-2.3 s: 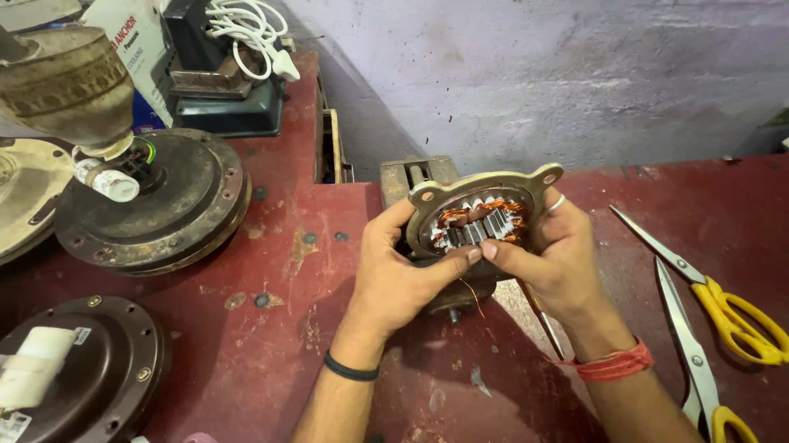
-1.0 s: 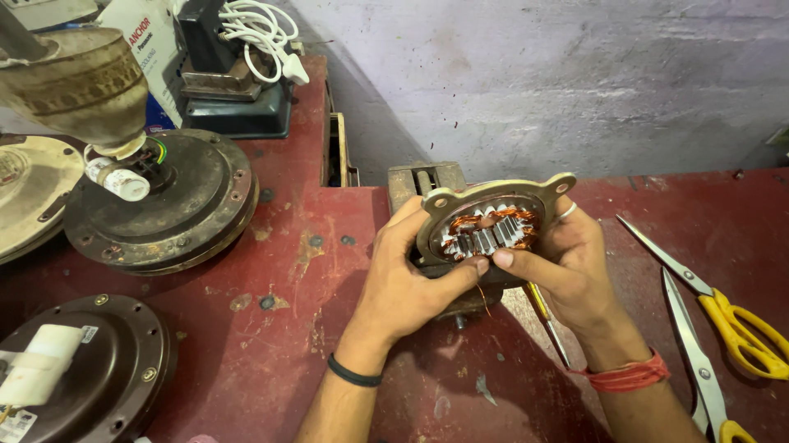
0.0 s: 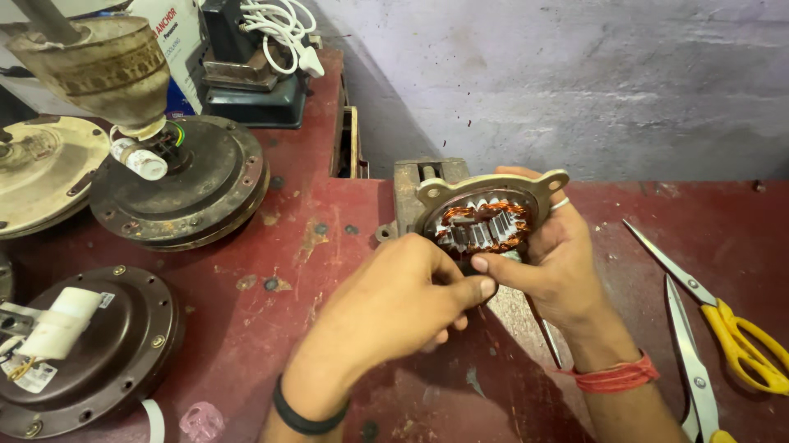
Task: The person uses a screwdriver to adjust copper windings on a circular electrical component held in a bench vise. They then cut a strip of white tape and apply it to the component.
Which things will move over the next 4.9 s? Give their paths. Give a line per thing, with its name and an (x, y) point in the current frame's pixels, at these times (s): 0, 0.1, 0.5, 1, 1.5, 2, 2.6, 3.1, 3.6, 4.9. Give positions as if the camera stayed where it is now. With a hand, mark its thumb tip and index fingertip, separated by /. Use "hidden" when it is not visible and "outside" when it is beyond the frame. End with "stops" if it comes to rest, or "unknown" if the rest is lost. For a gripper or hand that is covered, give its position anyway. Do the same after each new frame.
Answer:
yellow-handled screwdriver: (536, 313) (536, 313) (536, 313) (536, 313) (557, 288) (590, 374) (544, 347) (603, 269) (541, 314) (541, 314)
left hand: (493, 286)/(458, 320) (488, 283)/(467, 309) (441, 303)/(395, 301) (496, 250)/(481, 195) (496, 254)/(479, 196) (489, 264)/(480, 209) (475, 255)/(467, 195) (474, 269)/(466, 192) (477, 254)/(466, 189) (481, 251)/(474, 200)
right hand: (477, 262)/(501, 175) (480, 256)/(502, 176) (485, 256)/(498, 203) (550, 211)/(551, 174) (561, 301)/(569, 311) (555, 319)/(573, 308) (535, 315)/(546, 306) (605, 290)/(610, 293) (558, 280)/(587, 243) (502, 251)/(494, 203)

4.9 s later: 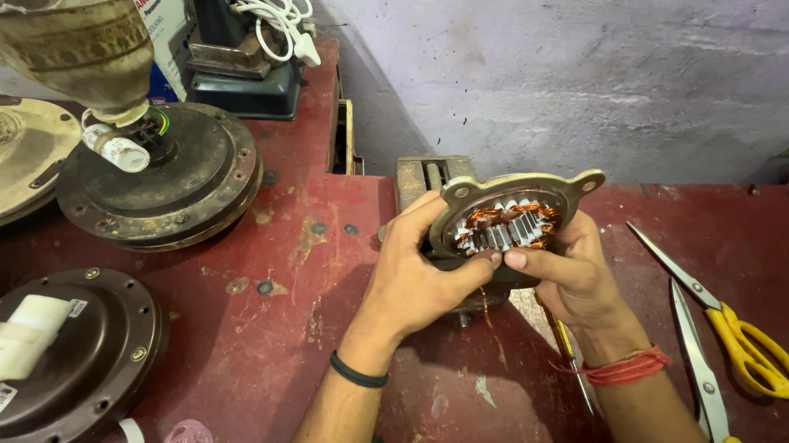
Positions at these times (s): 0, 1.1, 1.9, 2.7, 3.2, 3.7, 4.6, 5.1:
left hand: (497, 258)/(488, 204) (404, 237)/(402, 235) (484, 256)/(486, 207) (485, 259)/(483, 214) (478, 254)/(481, 223) (482, 258)/(480, 215) (431, 251)/(472, 193) (419, 194)/(450, 196)
right hand: (513, 257)/(504, 206) (566, 293)/(572, 293) (621, 288)/(607, 273) (531, 328)/(546, 313) (591, 336)/(589, 328) (499, 296)/(519, 303) (511, 274)/(501, 280) (492, 303)/(500, 292)

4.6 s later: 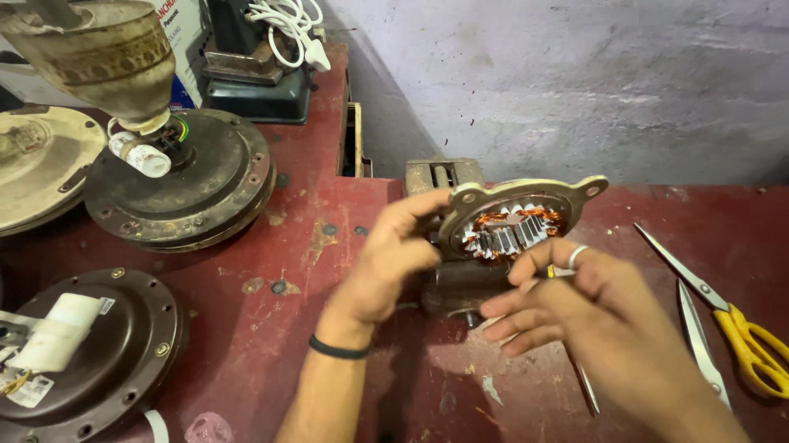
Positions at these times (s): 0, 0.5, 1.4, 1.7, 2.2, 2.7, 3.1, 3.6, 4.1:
left hand: (440, 251)/(480, 194) (427, 195)/(457, 197) (438, 204)/(460, 209) (433, 205)/(461, 201) (437, 208)/(457, 202) (442, 199)/(465, 194) (451, 190)/(481, 209) (448, 185)/(480, 200) (432, 210)/(454, 204)
right hand: (519, 274)/(509, 279) (500, 303)/(507, 291) (522, 302)/(515, 292) (531, 292)/(529, 272) (530, 290)/(540, 275) (544, 280)/(555, 284) (538, 281)/(552, 295) (539, 275)/(562, 295) (517, 263)/(537, 280)

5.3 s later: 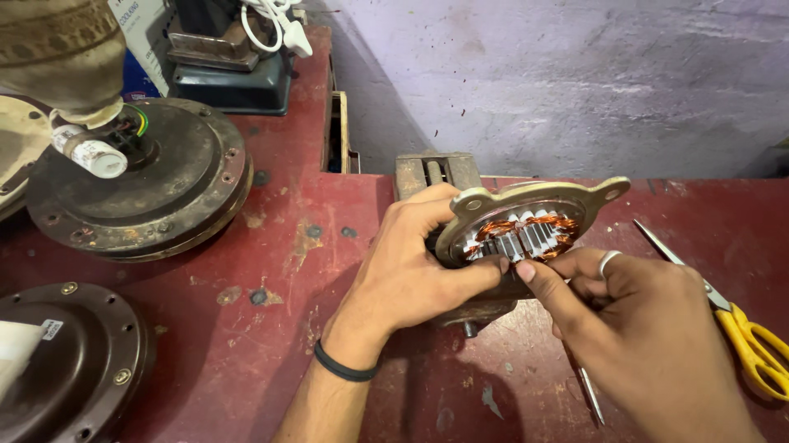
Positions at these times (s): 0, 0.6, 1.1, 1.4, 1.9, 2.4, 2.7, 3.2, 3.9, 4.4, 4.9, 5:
yellow-handled screwdriver: (584, 381) (584, 381) (584, 381) (584, 381) (584, 381) (584, 381) (584, 381) (584, 381) (584, 381) (594, 311) (568, 116) (559, 121)
left hand: (493, 266)/(494, 225) (497, 266)/(496, 222) (496, 269)/(496, 232) (495, 271)/(490, 240) (496, 272)/(497, 230) (491, 272)/(483, 239) (496, 269)/(496, 232) (498, 271)/(494, 231) (492, 270)/(489, 239) (497, 267)/(496, 224) (501, 266)/(495, 235) (502, 268)/(499, 236)
right hand: (537, 276)/(550, 277) (531, 271)/(541, 278) (537, 275)/(552, 281) (560, 284)/(574, 274) (549, 274)/(565, 250) (550, 288)/(556, 273) (570, 296)/(577, 284) (577, 323)/(577, 325) (559, 301)/(568, 305) (572, 279)/(577, 288) (570, 131)/(561, 131) (572, 133)/(559, 131)

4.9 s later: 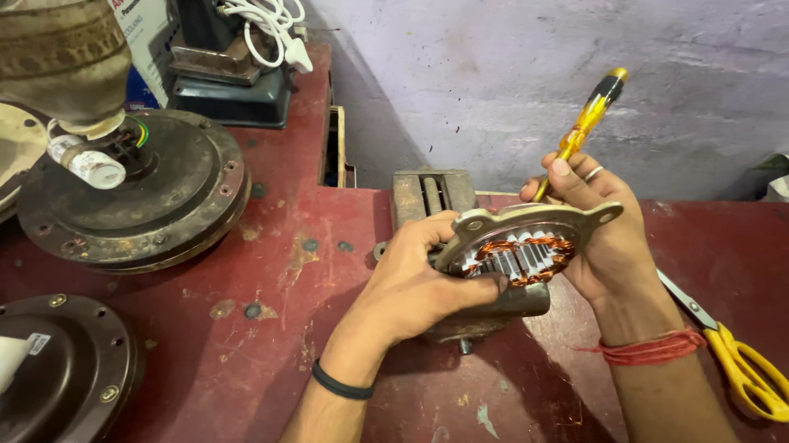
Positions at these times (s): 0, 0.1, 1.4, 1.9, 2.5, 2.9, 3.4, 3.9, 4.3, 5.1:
yellow-handled screwdriver: (562, 155) (555, 158) (507, 175) (525, 179) (490, 190) (489, 190) (496, 193) (482, 207) (555, 181) (578, 375)
left hand: (495, 289)/(490, 258) (497, 290)/(493, 259) (504, 293)/(498, 251) (500, 300)/(494, 253) (498, 297)/(491, 256) (504, 294)/(498, 245) (508, 296)/(493, 251) (502, 303)/(482, 265) (510, 308)/(490, 257) (510, 305)/(500, 242)
right hand: (560, 161)/(551, 160) (562, 163)/(550, 161) (499, 186)/(500, 166) (520, 187)/(518, 165) (501, 200)/(480, 193) (516, 196)/(481, 187) (502, 209)/(478, 193) (498, 200)/(480, 195) (553, 187)/(545, 182) (547, 349)/(553, 337)

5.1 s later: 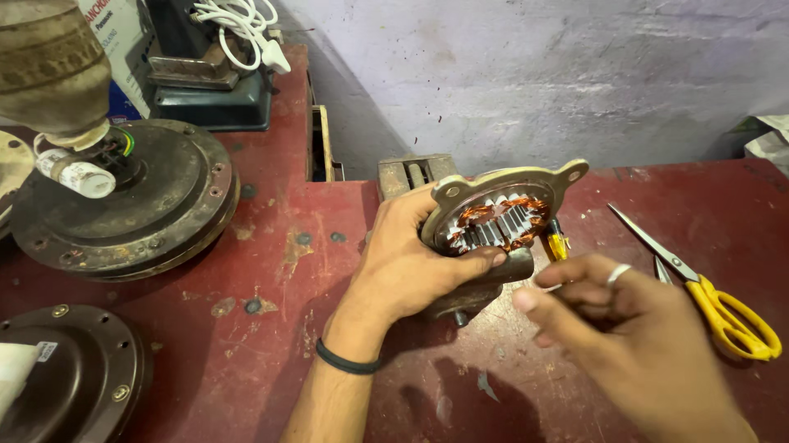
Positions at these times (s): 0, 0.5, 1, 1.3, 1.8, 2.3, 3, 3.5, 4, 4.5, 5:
left hand: (500, 261)/(486, 203) (494, 259)/(485, 212) (516, 262)/(494, 219) (503, 258)/(483, 195) (481, 245)/(493, 204) (482, 230)/(483, 190) (463, 250)/(480, 218) (462, 254)/(472, 213) (464, 255)/(469, 224) (462, 254)/(466, 232) (476, 257)/(472, 228)
right hand: (542, 303)/(547, 292) (540, 369)/(533, 356) (547, 399)/(529, 383) (556, 360)/(537, 337) (550, 253)/(544, 256) (521, 256)/(527, 236) (500, 246)/(503, 224) (499, 249)/(509, 231) (505, 266)/(510, 251) (510, 240)/(519, 223) (506, 265)/(513, 245)

